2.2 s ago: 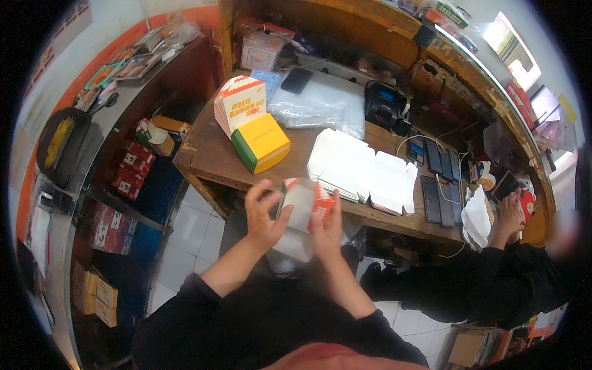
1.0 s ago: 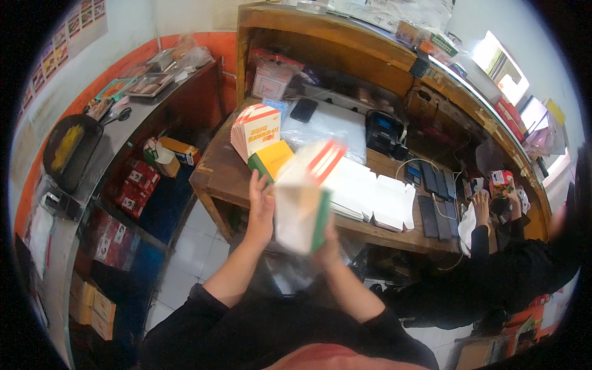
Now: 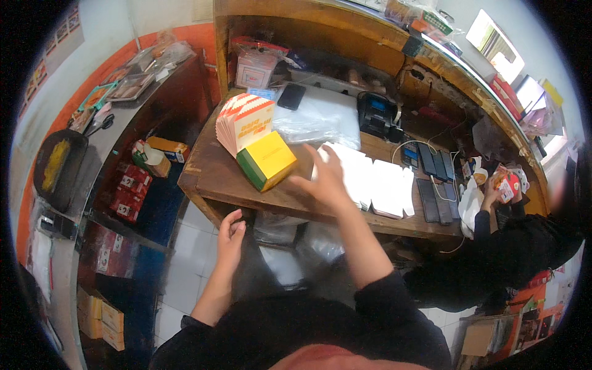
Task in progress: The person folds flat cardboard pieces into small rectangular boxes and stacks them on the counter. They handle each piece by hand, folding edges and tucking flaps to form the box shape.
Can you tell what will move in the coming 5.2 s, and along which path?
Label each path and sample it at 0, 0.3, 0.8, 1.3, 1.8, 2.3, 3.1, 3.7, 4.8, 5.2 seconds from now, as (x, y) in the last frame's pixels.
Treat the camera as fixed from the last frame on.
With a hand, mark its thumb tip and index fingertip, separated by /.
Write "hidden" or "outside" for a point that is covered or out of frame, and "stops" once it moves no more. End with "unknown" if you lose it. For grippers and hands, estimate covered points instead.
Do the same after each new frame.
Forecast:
yellow, green and orange cardboard box: (368, 181) (366, 177) (368, 240) (356, 275) (357, 262) (329, 274) (322, 276) (317, 269) (315, 247) (320, 246)
left hand: (243, 224)/(239, 212) (253, 226)/(250, 214) (260, 337)/(294, 332) (205, 328)/(227, 342) (306, 245)/(307, 241) (308, 261)/(312, 256) (305, 272)/(308, 266) (298, 267)/(299, 260) (304, 249)/(303, 247) (312, 257)/(317, 249)
right hand: (295, 181)/(307, 147) (345, 192)/(346, 185) (374, 252)/(369, 231) (347, 262)/(343, 248) (325, 256)/(323, 249) (317, 264)/(316, 260) (310, 268)/(309, 262) (310, 252)/(308, 245) (305, 257)/(304, 259) (314, 259)/(314, 255)

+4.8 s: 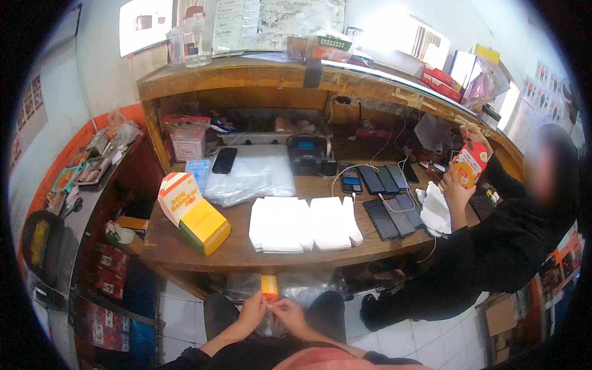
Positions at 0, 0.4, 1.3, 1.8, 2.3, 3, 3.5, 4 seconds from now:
yellow, green and orange cardboard box: (270, 296) (275, 293) (270, 316) (266, 316) (264, 325) (268, 313) (272, 312) (272, 303)
left hand: (266, 300)/(266, 298) (276, 305)/(280, 297) (259, 317)/(256, 313) (260, 316)/(260, 313) (275, 329)/(272, 324) (272, 329)/(271, 326) (268, 295)/(275, 302) (274, 299)/(272, 300)
right hand: (269, 307)/(271, 309) (278, 307)/(278, 303) (289, 316)/(289, 311) (277, 317)/(277, 313) (274, 331)/(269, 327) (283, 315)/(279, 309) (290, 304)/(284, 301) (286, 300)/(289, 298)

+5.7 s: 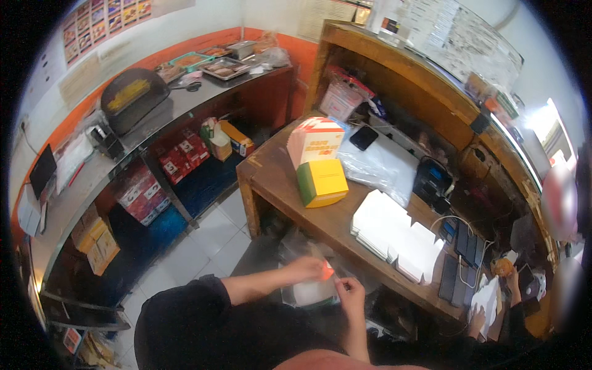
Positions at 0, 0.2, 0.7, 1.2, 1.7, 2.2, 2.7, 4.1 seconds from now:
yellow, green and orange cardboard box: (316, 282) (314, 280) (319, 263) (313, 283) (328, 280) (329, 284) (330, 289) (349, 261)
left hand: (322, 274)/(325, 273) (326, 271)/(324, 269) (329, 273)/(330, 269) (308, 260)/(311, 262) (320, 276)/(316, 280) (306, 292)/(313, 293) (307, 296)/(306, 298) (358, 238)/(348, 235)
right hand: (336, 282)/(338, 281) (334, 277)/(335, 281) (332, 271)/(331, 277) (340, 276)/(344, 271) (328, 287)/(330, 283) (314, 296)/(314, 293) (313, 294)/(315, 290) (366, 250)/(360, 250)

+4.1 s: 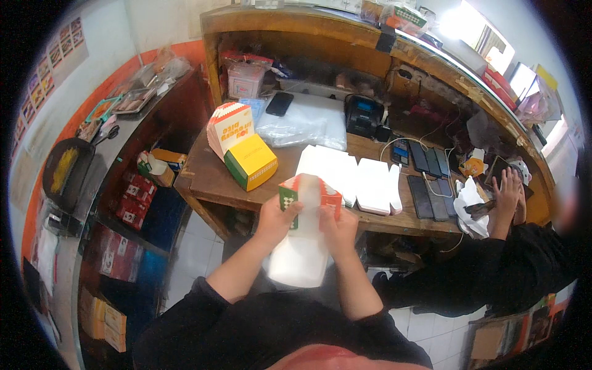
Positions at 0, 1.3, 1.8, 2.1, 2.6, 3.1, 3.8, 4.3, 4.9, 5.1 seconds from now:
yellow, green and orange cardboard box: (303, 227) (285, 213) (241, 145) (240, 148) (247, 151) stops
yellow, green and orange cardboard box: (352, 178) (352, 178) (352, 178) (352, 178) (352, 178) (350, 180) (310, 256) (294, 257) (299, 257) (284, 246)
left hand: (304, 201)/(295, 202) (273, 208)/(266, 184) (218, 216)/(212, 202) (221, 219)/(217, 205) (240, 222)/(238, 208) (255, 225)/(256, 211) (290, 244)/(291, 243) (292, 259)/(297, 251) (281, 269)/(280, 265) (281, 250)/(284, 242)
right hand: (318, 208)/(315, 212) (304, 246)/(302, 211) (245, 172)/(248, 145) (243, 179)/(245, 150) (325, 197)/(326, 180) (332, 190)/(330, 186) (312, 248)/(312, 242) (300, 260)/(301, 258) (307, 246)/(308, 233) (286, 269)/(285, 247)

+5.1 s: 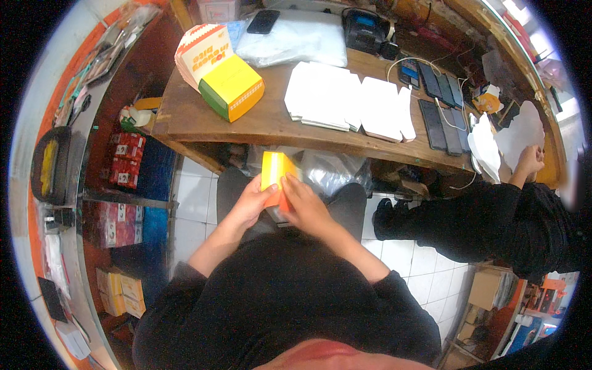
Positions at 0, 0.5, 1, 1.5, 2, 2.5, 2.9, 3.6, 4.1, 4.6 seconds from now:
yellow, green and orange cardboard box: (280, 180) (283, 182) (289, 178) (301, 203) (293, 207) (295, 215) (297, 216) (292, 197) (286, 189) (274, 178)
left hand: (277, 185)/(280, 174) (278, 181)/(276, 177) (293, 191)/(295, 179) (286, 209)/(285, 203) (292, 210)/(288, 205) (295, 219)/(292, 212) (294, 223)/(293, 215) (295, 200)/(297, 192) (294, 184)/(292, 182) (298, 189)/(302, 183)
right hand: (284, 206)/(281, 182) (289, 191)/(293, 190) (293, 195)/(293, 188) (333, 201)/(336, 197) (309, 215)/(303, 210) (307, 226)/(302, 224) (307, 224)/(303, 221) (311, 192)/(302, 186) (307, 188)/(309, 189) (298, 187)/(302, 185)

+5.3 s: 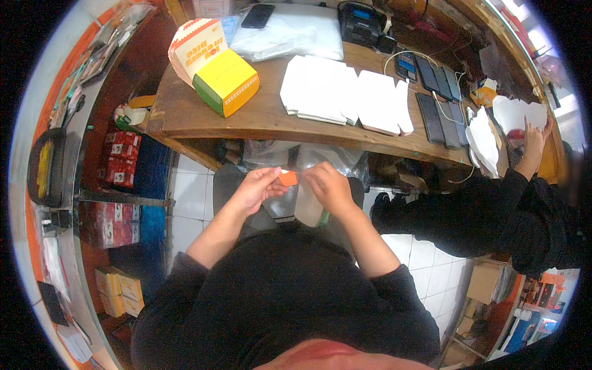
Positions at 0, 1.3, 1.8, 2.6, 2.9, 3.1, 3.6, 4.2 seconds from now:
yellow, green and orange cardboard box: (298, 190) (273, 176) (282, 190) (308, 178) (306, 179) (308, 180) (314, 185) (316, 187)
left hand: (277, 167)/(286, 174) (284, 173)/(283, 165) (253, 167)/(266, 168) (291, 191)/(296, 185) (287, 202)/(294, 193) (289, 202)/(297, 192) (288, 211)/(294, 200) (288, 210)/(296, 200)
right hand: (308, 179)/(306, 173) (289, 176)/(291, 181) (304, 168)/(313, 151) (303, 201)/(301, 197) (304, 202)/(299, 198) (301, 201)/(298, 198) (296, 204)/(297, 198) (296, 203)/(297, 197)

